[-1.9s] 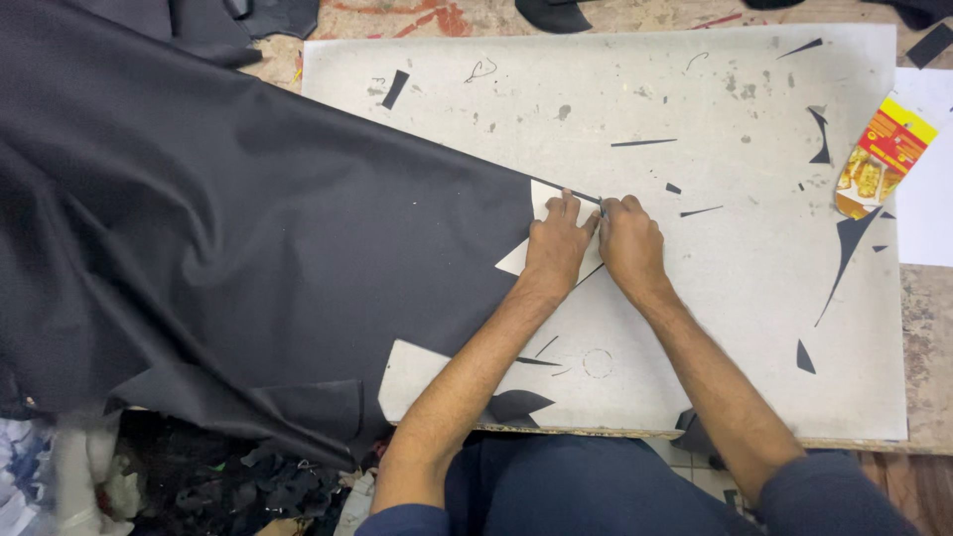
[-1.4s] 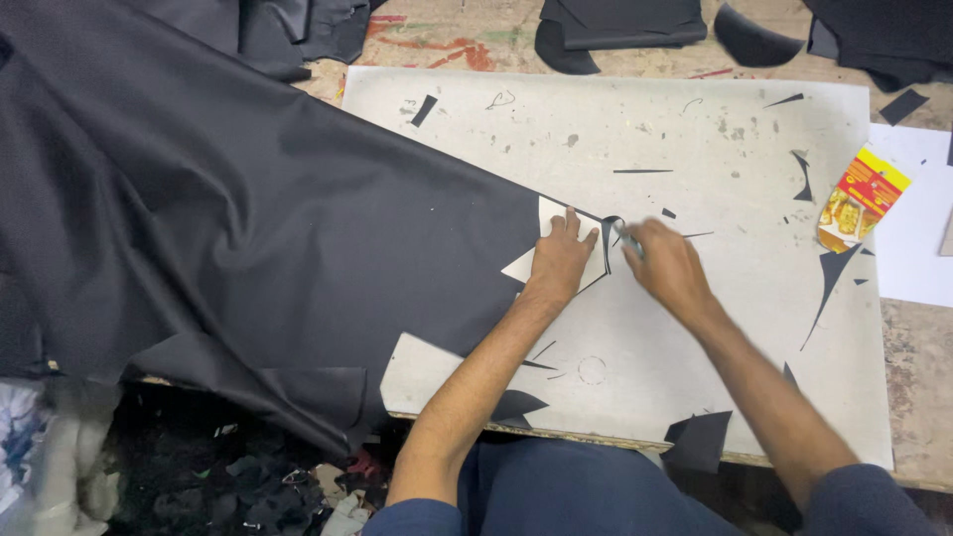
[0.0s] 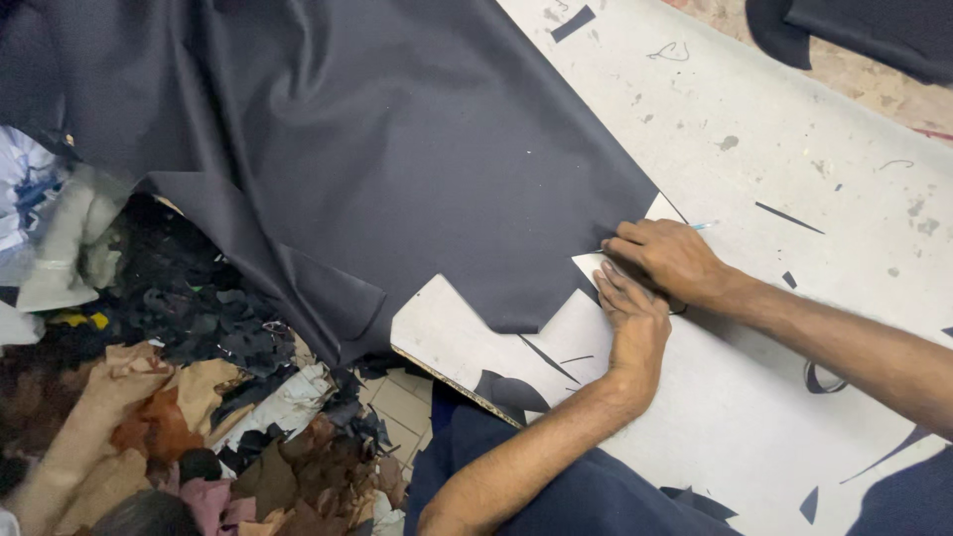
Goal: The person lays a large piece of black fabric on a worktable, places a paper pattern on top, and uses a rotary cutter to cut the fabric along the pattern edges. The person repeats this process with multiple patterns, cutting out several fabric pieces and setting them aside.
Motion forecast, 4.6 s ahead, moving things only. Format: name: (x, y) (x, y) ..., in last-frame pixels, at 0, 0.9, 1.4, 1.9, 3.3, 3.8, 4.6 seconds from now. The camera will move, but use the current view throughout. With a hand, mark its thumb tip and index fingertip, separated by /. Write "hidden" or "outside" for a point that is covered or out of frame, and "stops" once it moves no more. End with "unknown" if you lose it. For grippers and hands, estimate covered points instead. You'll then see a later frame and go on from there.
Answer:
teal cutter knife: (694, 228) (746, 98) (702, 230) (827, 387) (717, 299) (701, 235) outside
chevron-shaped paper pattern: (640, 261) (640, 261) (640, 261) (640, 261) (640, 261) (643, 262) outside
chevron-shaped black fabric piece: hidden hidden hidden hidden hidden (611, 305) outside
left hand: (625, 313)/(624, 288) (631, 312)/(671, 267) (637, 294)/(642, 271) (634, 263)/(667, 243) (641, 247)/(654, 229) (595, 254)/(606, 207) (695, 312)/(683, 242)
right hand: (626, 266)/(613, 245) (705, 167)/(690, 164) (676, 211)/(675, 200) (798, 359)/(789, 337) (697, 304)/(711, 279) (659, 249)/(697, 236) outside

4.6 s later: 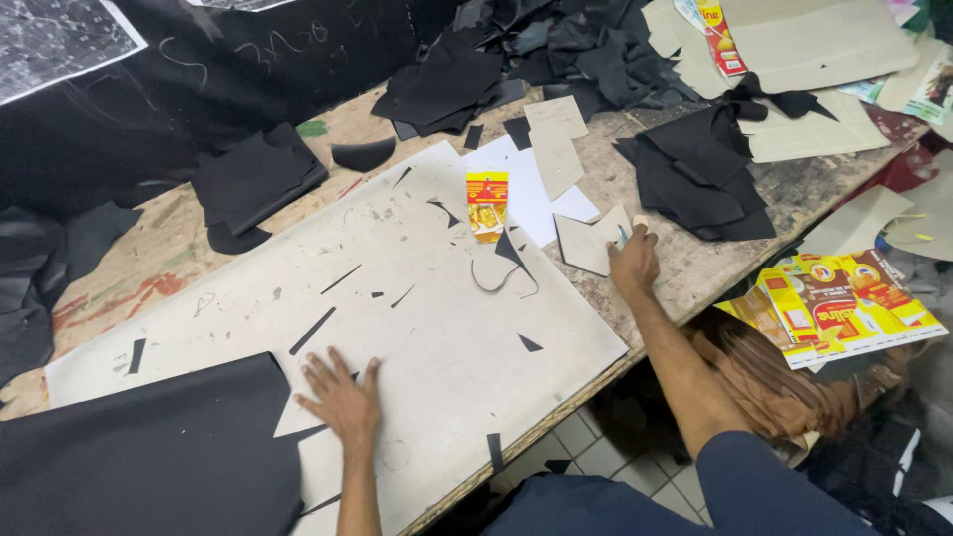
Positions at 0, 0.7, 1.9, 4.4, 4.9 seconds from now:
teal cutter knife: (624, 235) (558, 261) stops
chevron-shaped black fabric piece: (566, 253) (594, 225) stops
left hand: (377, 358)/(326, 346) (591, 480)/(589, 459) outside outside outside
right hand: (609, 247)/(637, 230) (491, 307)/(489, 253) outside unknown

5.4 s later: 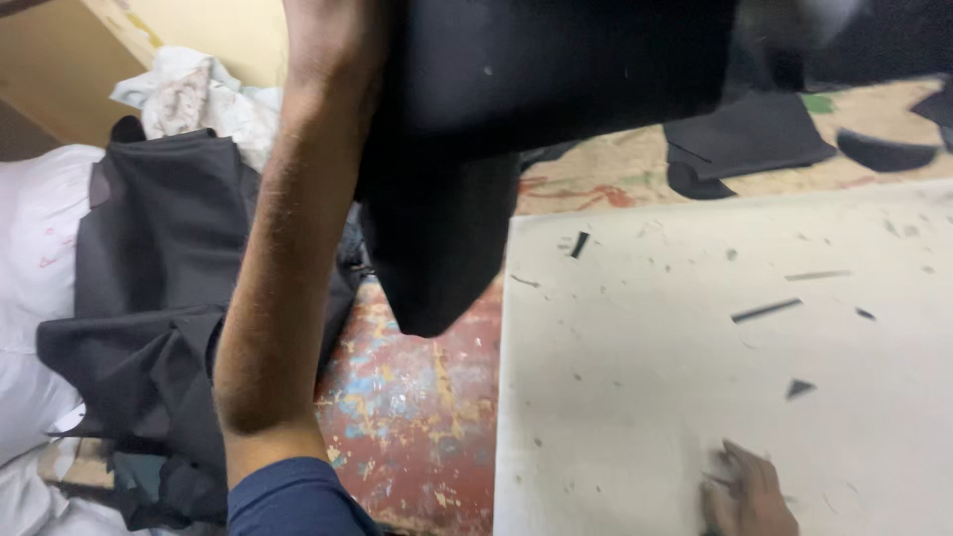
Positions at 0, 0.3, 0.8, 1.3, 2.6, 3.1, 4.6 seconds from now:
irregular black fabric sheet: (491, 104) (713, 284) (805, 497) (787, 492) (859, 451) (686, 354) (717, 360)
left hand: outside (506, 134)/(506, 94) (625, 458)/(621, 440) outside outside (588, 486)/(551, 459) (564, 338)/(525, 321)
right hand: (703, 464)/(742, 417) (924, 466)/(849, 409) outside outside (826, 95)/(794, 48) outside outside

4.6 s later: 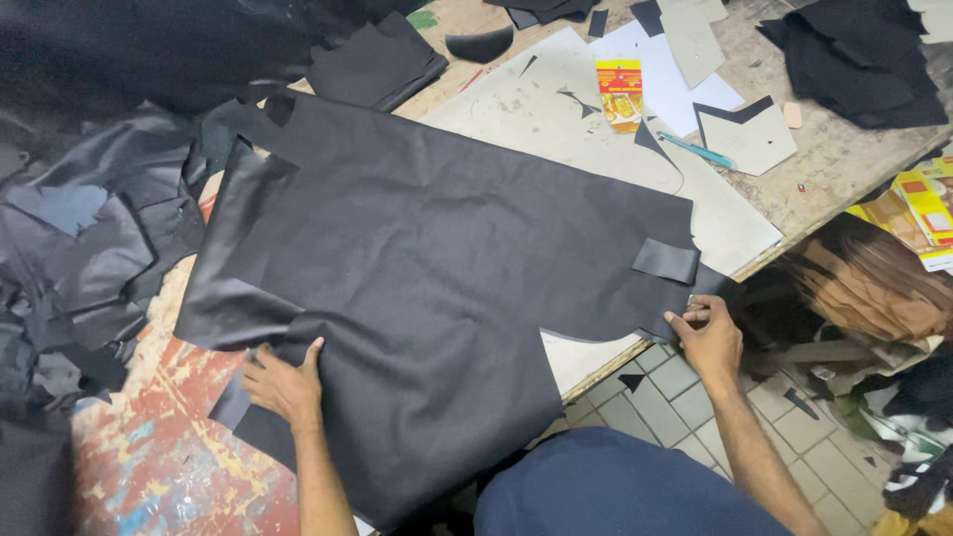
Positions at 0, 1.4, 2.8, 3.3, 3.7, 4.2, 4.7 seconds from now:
irregular black fabric sheet: (432, 283) (436, 287) (469, 226) (417, 210) (448, 209) (442, 224) (467, 224)
left hand: (317, 337)/(272, 345) (532, 307)/(514, 267) (484, 120)/(469, 127) (483, 107)/(467, 113) (571, 157)/(564, 145) (567, 157)/(560, 151) (584, 294)/(535, 250)
right hand: (668, 317)/(694, 301) (586, 377)/(580, 319) (688, 223)/(696, 233) (674, 216)/(688, 227) (689, 251)/(699, 223) (672, 268)/(646, 251) (706, 271)/(680, 263)

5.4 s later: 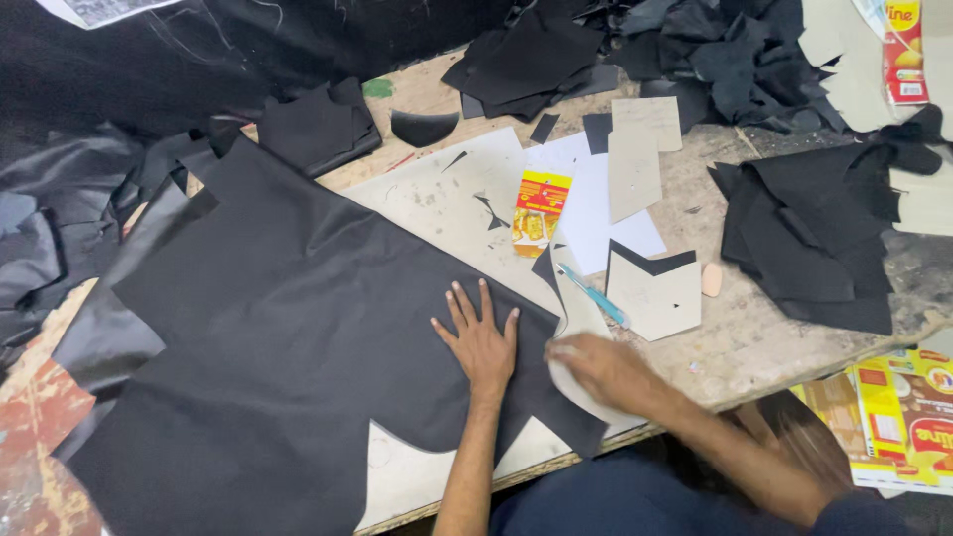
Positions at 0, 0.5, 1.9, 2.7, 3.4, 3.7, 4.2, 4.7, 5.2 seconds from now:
teal cutter knife: (596, 298) (596, 298) (596, 298) (596, 298) (596, 298) (596, 298) (574, 275) (559, 288) (541, 286)
rectangular paper pattern: (648, 121) (646, 120) (508, 316) (511, 327) stops
left hand: (515, 312)/(477, 282) (534, 323)/(479, 294) (538, 353)/(487, 312) (515, 355)/(507, 312) (506, 350)/(524, 311) (506, 352)/(523, 311) (516, 329)/(546, 310) (520, 332)/(547, 317) (525, 332)/(548, 321)
right hand: (575, 372)/(554, 356) (640, 134)/(689, 114) (537, 317)/(520, 295) (572, 330)/(554, 318) (564, 327)/(554, 319) (568, 329)/(551, 319) (581, 286)/(585, 276) (531, 302)/(511, 281) (527, 293)/(510, 278)

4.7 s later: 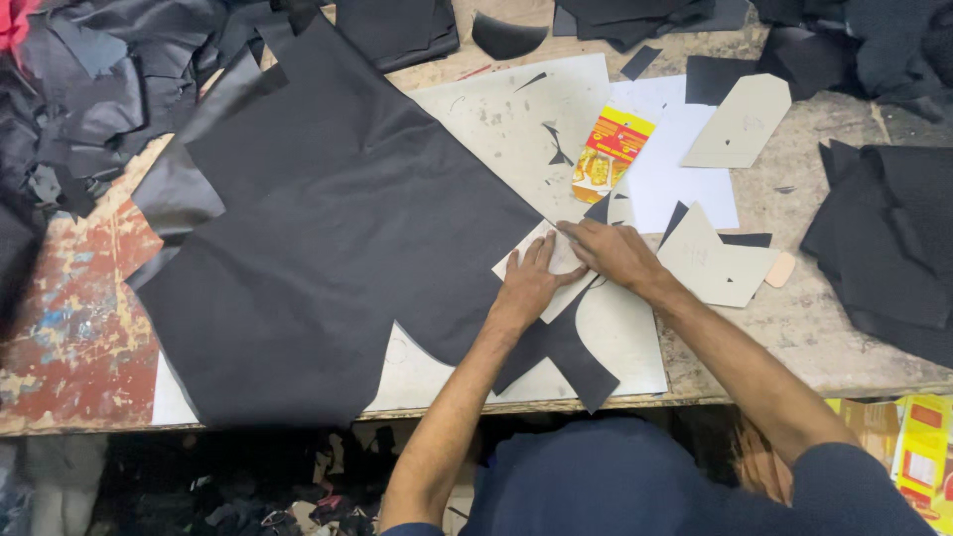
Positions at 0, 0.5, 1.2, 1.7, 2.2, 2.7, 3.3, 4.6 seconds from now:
teal cutter knife: (608, 240) (589, 235) (679, 326) (533, 293) (551, 302) (587, 339) (610, 281) (595, 193)
left hand: (555, 275)/(586, 268) (560, 277)/(586, 271) (558, 277)/(587, 270) (560, 235)/(565, 217) (569, 264)/(553, 251) (549, 269)/(575, 255) (559, 308)/(575, 266) (547, 301)/(570, 278)
right hand: (574, 248)/(559, 222) (573, 239)/(559, 220) (674, 331)/(648, 307) (513, 292)/(505, 272) (534, 308)/(525, 290) (577, 345)/(562, 327) (583, 322)/(571, 318) (589, 215)/(565, 206)

